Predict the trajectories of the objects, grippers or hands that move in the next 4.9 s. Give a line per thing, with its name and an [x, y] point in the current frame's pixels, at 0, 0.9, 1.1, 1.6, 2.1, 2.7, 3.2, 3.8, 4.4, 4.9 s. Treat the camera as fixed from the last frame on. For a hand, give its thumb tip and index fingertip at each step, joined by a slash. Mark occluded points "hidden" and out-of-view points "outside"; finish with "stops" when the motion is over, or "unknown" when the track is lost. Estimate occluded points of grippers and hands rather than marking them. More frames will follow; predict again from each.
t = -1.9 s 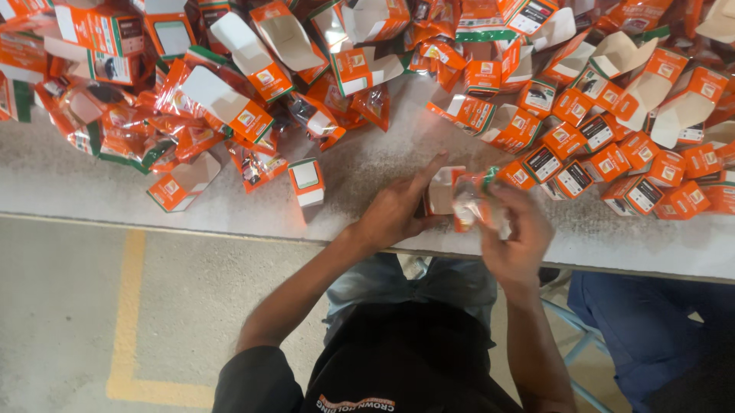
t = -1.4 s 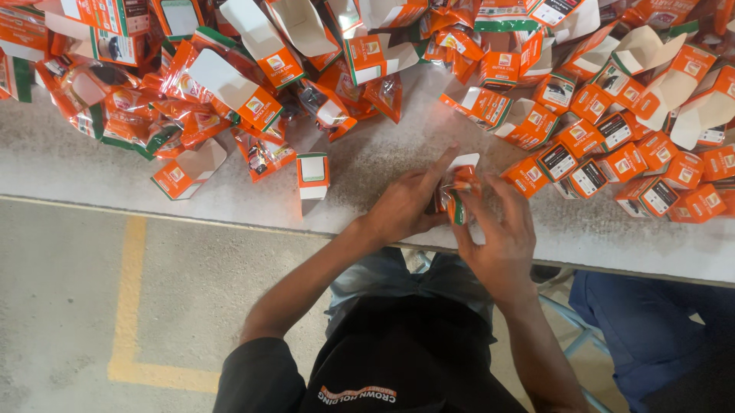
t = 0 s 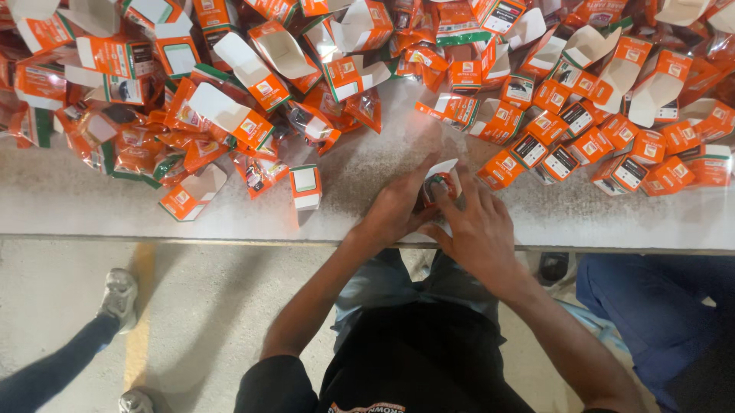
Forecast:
small orange carton: [440, 186] [438, 189] [437, 192] [438, 164] [434, 179] [433, 175] [438, 173] [643, 218] [672, 212] [672, 212]
small orange carton: [305, 188] [305, 188] [305, 188] [305, 188] [305, 188] [305, 188] [305, 188] [347, 200] [390, 158] [390, 213]
left hand: [437, 212]/[434, 153] [425, 213]/[421, 175] [424, 216]/[428, 184] [422, 186]/[434, 163] [416, 196]/[414, 186] [426, 195]/[431, 179] [417, 207]/[433, 183] [326, 219]/[337, 202] [403, 191]/[373, 120] [400, 233]/[376, 188]
right hand: [425, 229]/[437, 185] [430, 216]/[454, 177] [432, 221]/[440, 190] [435, 189]/[441, 156] [438, 194]/[454, 190] [445, 192]/[444, 181] [436, 197]/[445, 190] [623, 236]/[643, 227] [410, 177]/[407, 164] [370, 126]/[370, 85]

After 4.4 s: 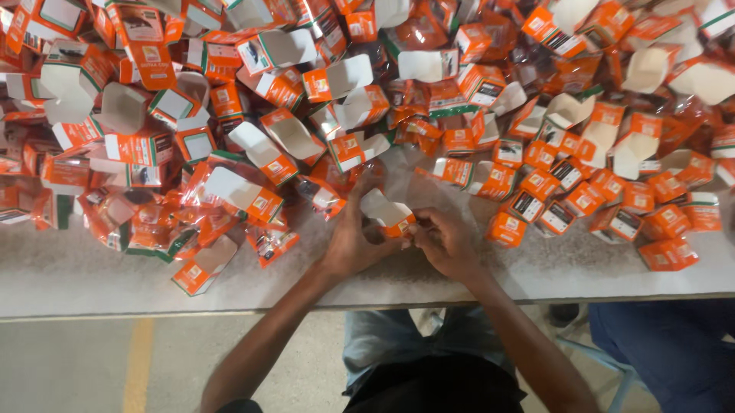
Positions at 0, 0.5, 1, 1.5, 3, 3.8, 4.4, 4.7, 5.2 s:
small orange carton: [390, 216] [395, 268] [440, 231] [459, 248] [453, 244] [451, 247] [437, 249] stops
orange and clear plastic packet: hidden hidden [514, 264] [457, 252] [453, 246] hidden hidden hidden hidden
left hand: [405, 245]/[372, 179] [404, 286]/[379, 243] [430, 255]/[435, 212] [442, 276]/[453, 235] [442, 272]/[451, 229] [447, 250]/[426, 229] [426, 275]/[433, 245] [418, 270]/[426, 260] [416, 270]/[427, 262]
right hand: [411, 230]/[406, 217] [369, 184]/[368, 148] [511, 272]/[513, 243] [474, 269]/[464, 239] [455, 262]/[465, 234] [440, 278]/[454, 250] [433, 272]/[440, 250] [446, 271]/[453, 277] [439, 271]/[442, 254]

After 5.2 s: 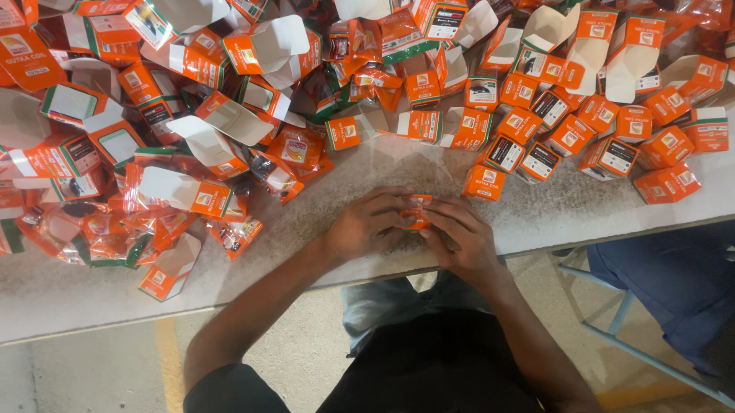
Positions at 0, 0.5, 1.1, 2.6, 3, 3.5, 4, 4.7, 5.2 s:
small orange carton: [417, 212] [421, 210] [455, 237] hidden [578, 167] stops
small orange carton: [349, 131] [349, 131] hidden [426, 235] [431, 204] [423, 207] [425, 201] [422, 190] [421, 192]
orange and clear plastic packet: hidden hidden hidden [473, 134] [405, 325] [401, 290] [417, 329] [424, 199] [424, 199]
left hand: [400, 231]/[409, 222] [408, 228]/[409, 215] [364, 158]/[370, 132] [434, 256]/[428, 224] [439, 225]/[435, 185] [433, 232]/[435, 193] [426, 232]/[430, 181] [428, 226]/[435, 154] [426, 230]/[430, 157]
right hand: [423, 229]/[424, 212] [423, 222]/[426, 214] [458, 259]/[469, 248] [512, 138]/[522, 139] [469, 213]/[477, 208] [388, 310]/[384, 283] [424, 342]/[412, 316] [427, 200]/[443, 186] [418, 229]/[430, 183]

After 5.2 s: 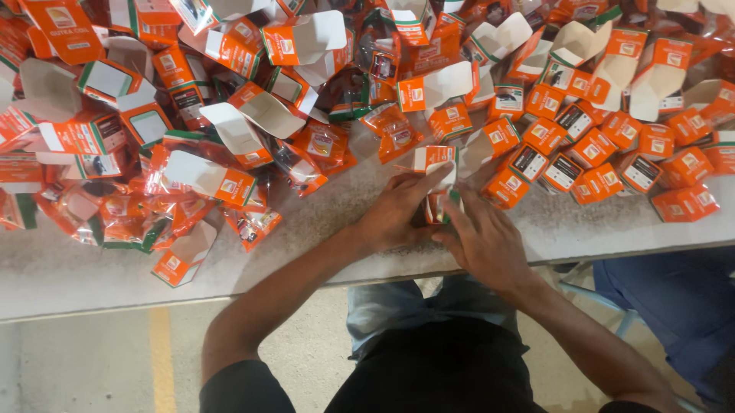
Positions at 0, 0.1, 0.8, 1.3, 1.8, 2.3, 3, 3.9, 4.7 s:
small orange carton: [440, 197] [438, 198] [435, 188] [440, 191] [440, 205] [434, 205] [480, 244] [587, 199] [587, 199]
small orange carton: [434, 158] [434, 158] [434, 158] [434, 158] [434, 158] [434, 158] [434, 158] [407, 168] [403, 196]
orange and clear plastic packet: [443, 204] [441, 204] [433, 193] hidden hidden hidden hidden hidden hidden
left hand: [437, 236]/[448, 164] [439, 236]/[447, 164] [414, 204]/[421, 173] [416, 210]/[429, 183] [423, 222]/[432, 202] [434, 229]/[438, 209] [417, 185]/[410, 150] [419, 180]/[424, 165] [414, 231]/[430, 176]
right hand: [432, 234]/[446, 189] [429, 243]/[438, 199] [422, 206]/[442, 173] [434, 211]/[438, 186] [446, 222]/[459, 214] [447, 220]/[449, 207] [482, 259]/[493, 247] [425, 190]/[434, 156] [430, 176]/[428, 168]

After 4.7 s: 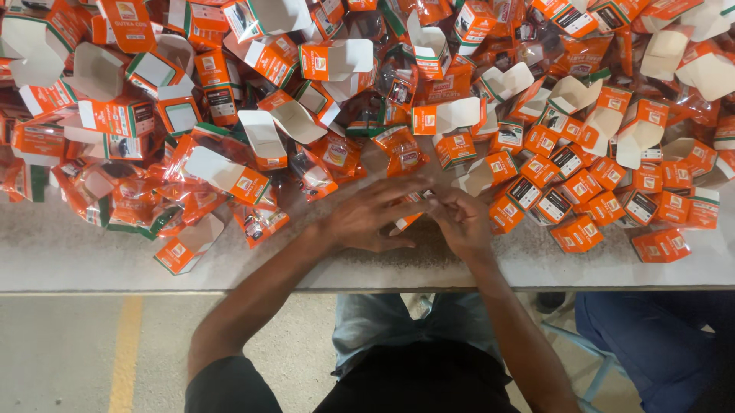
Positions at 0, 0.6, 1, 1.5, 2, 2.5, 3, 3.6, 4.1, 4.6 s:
small orange carton: [411, 211] [368, 182] [416, 213] [434, 230] [435, 235] [435, 226] [433, 225] [427, 221] [434, 210] [435, 215]
orange and clear plastic packet: [399, 149] [423, 245] [440, 311] [509, 224] [468, 250] [436, 228] [432, 236] [425, 225] [434, 213] hidden
left hand: [413, 251]/[434, 200] [370, 187]/[372, 163] [425, 242]/[414, 199] [431, 264]/[428, 217] [429, 262]/[431, 222] [432, 265]/[434, 217] [430, 261]/[432, 215] [420, 257]/[426, 206] [423, 237]/[425, 196] [423, 244]/[427, 211]
right hand: [431, 201]/[430, 194] [389, 182]/[379, 141] [436, 318]/[432, 290] [490, 247]/[516, 219] [476, 248]/[490, 225] [441, 252]/[449, 224] [440, 249]/[449, 234] [411, 259]/[430, 216] [432, 240]/[449, 206] [430, 244]/[435, 219]

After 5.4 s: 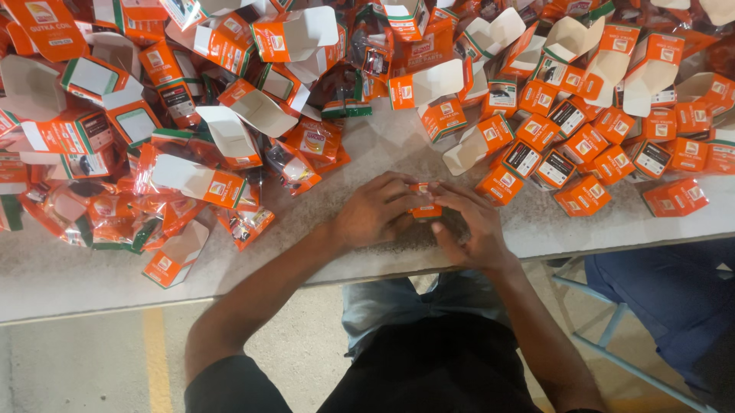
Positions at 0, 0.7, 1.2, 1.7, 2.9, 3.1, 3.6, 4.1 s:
small orange carton: [424, 201] [421, 197] [426, 202] [538, 201] [556, 169] stops
small orange carton: [419, 86] [419, 86] [419, 86] [419, 86] [413, 154] [439, 183] [453, 208] [454, 198]
orange and clear plastic packet: hidden hidden hidden hidden [435, 246] [475, 238] [449, 212] [451, 201]
left hand: [405, 218]/[420, 204] [418, 219]/[420, 207] [413, 224]/[412, 213] [338, 159]/[312, 119] [401, 164]/[437, 138] [421, 208]/[429, 162] [437, 230]/[446, 187] [444, 226]/[447, 178]
right hand: [438, 219]/[436, 199] [432, 212]/[432, 202] [429, 225]/[428, 213] [533, 221]/[542, 208] [441, 248]/[439, 232] [479, 237]/[491, 215] [455, 249]/[454, 215] [453, 209]/[461, 203]

